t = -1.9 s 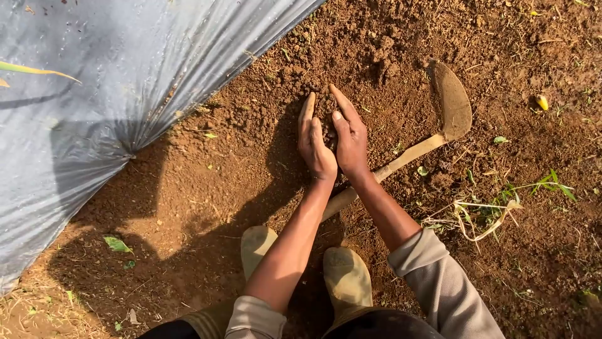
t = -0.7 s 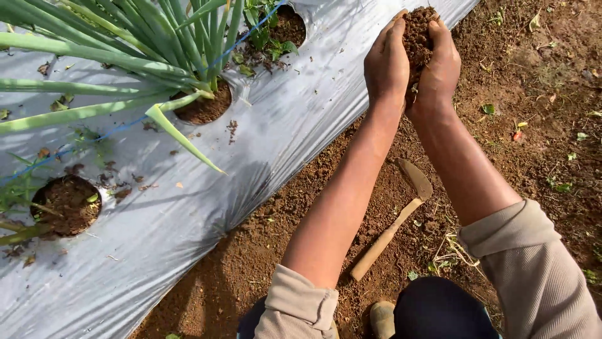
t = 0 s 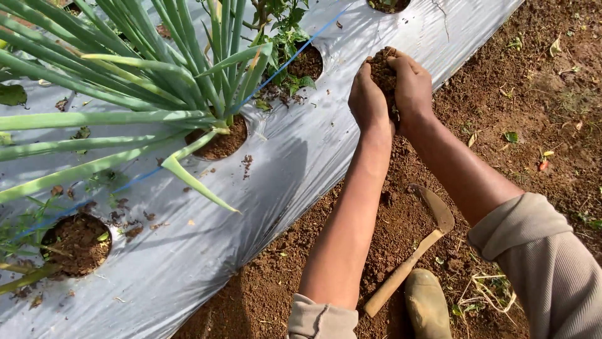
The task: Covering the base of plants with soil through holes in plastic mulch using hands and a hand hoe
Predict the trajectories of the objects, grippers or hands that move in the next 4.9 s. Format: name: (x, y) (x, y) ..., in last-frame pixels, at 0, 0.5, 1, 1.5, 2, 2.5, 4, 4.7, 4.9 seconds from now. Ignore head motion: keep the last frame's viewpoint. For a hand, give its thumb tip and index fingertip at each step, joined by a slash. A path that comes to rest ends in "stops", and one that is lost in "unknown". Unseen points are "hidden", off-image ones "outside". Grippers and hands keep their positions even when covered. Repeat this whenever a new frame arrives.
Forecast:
handful of brown soil: (383, 72) (326, 56) (323, 55) (319, 55) (319, 55) (316, 55) (305, 65) (310, 55) (304, 61)
left hand: (368, 61)/(371, 58) (314, 47)/(311, 46) (301, 36)/(308, 41) (334, 110)/(339, 95) (323, 118)/(309, 91) (314, 101)/(310, 84) (324, 105)/(315, 102) stops
right hand: (392, 62)/(390, 73) (332, 44)/(325, 49) (298, 27)/(292, 30) (352, 25)/(341, 25) (330, 81)/(330, 58) (332, 96)/(323, 65) (305, 51)/(304, 55) (321, 69)/(312, 44) (312, 63)/(297, 42)

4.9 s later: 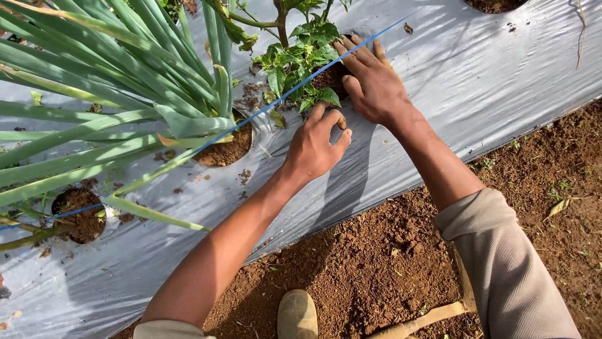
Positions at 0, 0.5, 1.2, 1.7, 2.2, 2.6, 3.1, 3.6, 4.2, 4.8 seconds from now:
handful of brown soil: (331, 77) (333, 77) (324, 77) (331, 74) (339, 70) (346, 67) stops
left hand: (348, 133)/(339, 129) (345, 133)/(338, 132) (349, 131)/(343, 130) (349, 134)/(342, 133) (346, 138)/(340, 136) (342, 137)/(338, 133) (343, 137)/(337, 133) (345, 140)/(339, 134) (347, 139)/(340, 132) (355, 146)/(352, 108)
right hand: (348, 76)/(335, 43) (352, 77)/(342, 42) (335, 63)/(337, 40) (325, 79)/(322, 72) (332, 65)/(335, 50) (366, 85)/(357, 64) (370, 93)/(360, 71) (352, 87)/(360, 69) (346, 90)/(349, 69) (346, 83)/(344, 81)

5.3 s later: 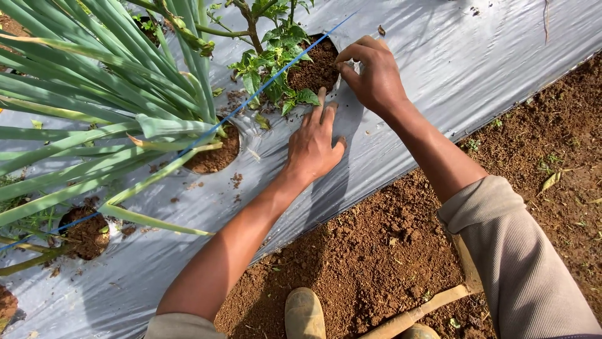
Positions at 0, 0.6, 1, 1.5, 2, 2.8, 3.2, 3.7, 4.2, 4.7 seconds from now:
handful of brown soil: (315, 66) (315, 66) (315, 66) (315, 66) (315, 66) (315, 66) (315, 66) (306, 68) (304, 77) (308, 70)
left hand: (342, 141)/(334, 108) (343, 139)/(334, 102) (344, 135)/(337, 88) (345, 134)/(332, 86) (346, 128)/(329, 79) (345, 125)/(328, 78) (333, 143)/(320, 106) (325, 150)/(319, 113) (329, 151)/(324, 116) (331, 152)/(320, 115)
right hand: (343, 66)/(338, 64) (342, 73)/(337, 72) (357, 99)/(353, 101) (347, 83)/(342, 74) (353, 78)/(343, 73) (349, 92)/(326, 73) (342, 91)/(324, 77) (332, 92)/(315, 73) (326, 90)/(312, 59) (335, 111)/(312, 88)

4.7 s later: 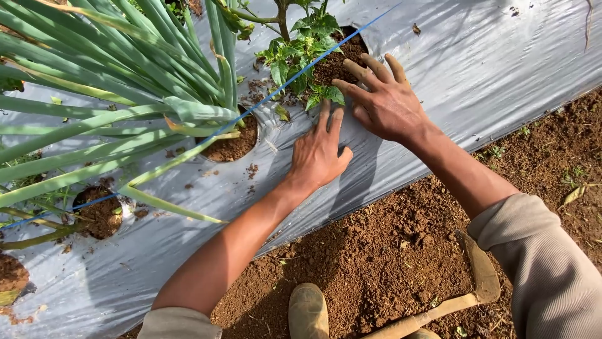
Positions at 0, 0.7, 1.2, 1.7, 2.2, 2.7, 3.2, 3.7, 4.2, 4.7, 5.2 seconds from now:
handful of brown soil: (335, 61) (339, 56) (343, 44) (323, 74) (327, 63) (345, 39) (328, 71) (342, 61) stops
left hand: (348, 148)/(340, 109) (348, 131)/(336, 114) (337, 152)/(332, 126) (336, 148)/(334, 124) stops
right hand: (356, 106)/(334, 81) (348, 106)/(347, 100) (334, 101)/(319, 65) (325, 74)/(330, 40) (318, 78)/(330, 60) (314, 82)/(327, 73) (334, 67)/(340, 30) (382, 50)/(377, 32) (372, 50)/(372, 48) (351, 83)/(344, 75) (370, 61)/(366, 62)

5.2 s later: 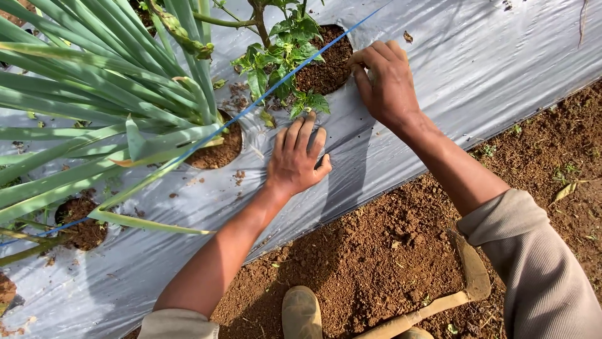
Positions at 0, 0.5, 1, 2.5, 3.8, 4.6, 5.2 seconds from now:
hand hoe with wooden handle: (444, 303) (444, 303) (444, 303) (444, 303) (429, 303) outside outside
left hand: (327, 154)/(323, 130) (327, 153)/(323, 130) (326, 154)/(323, 130) (369, 156)/(389, 162) (380, 286)/(395, 280) (387, 288)/(399, 282) outside
right hand: (354, 64)/(350, 66) (346, 79)/(350, 82) (359, 69)/(359, 72) outside (395, 311)/(404, 316) outside outside

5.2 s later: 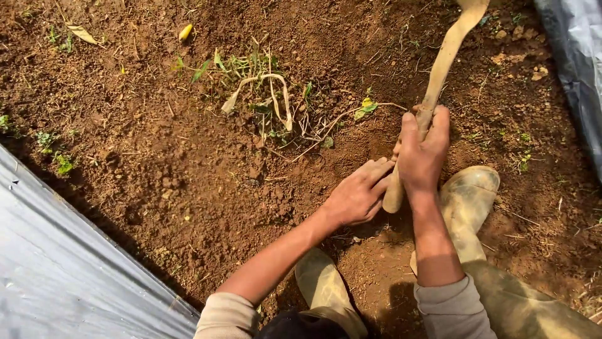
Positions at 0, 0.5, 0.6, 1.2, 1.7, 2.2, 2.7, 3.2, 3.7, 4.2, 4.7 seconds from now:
hand hoe with wooden handle: (437, 80) (475, 82) (473, 82) (433, 112) (426, 120) (430, 58) (418, 40) (394, 22) (374, 13) (358, 9) outside
bunch of pulled weeds and dry stalks: (268, 99) (252, 91) (242, 95) (205, 75) (161, 114) stops
left hand: (383, 198)/(395, 178) (339, 91)/(327, 58) (311, 87)/(290, 72) (297, 26)/outside (224, 60)/(188, 34) (319, 107)/(308, 76) (308, 90)/(300, 64) (307, 91)/(298, 65) (308, 91)/(298, 66) (307, 92)/(296, 67) (306, 92)/(293, 66)
right hand: (411, 116)/(414, 113) (442, 122)/(444, 119) (439, 123)/(442, 121) (407, 152)/(414, 139) (402, 153)/(404, 144) (400, 95)/(401, 91) (393, 80)/(390, 78) (376, 67)/(375, 63) (363, 61)/(368, 49) (350, 52)/(354, 40) (342, 37)/(342, 26)

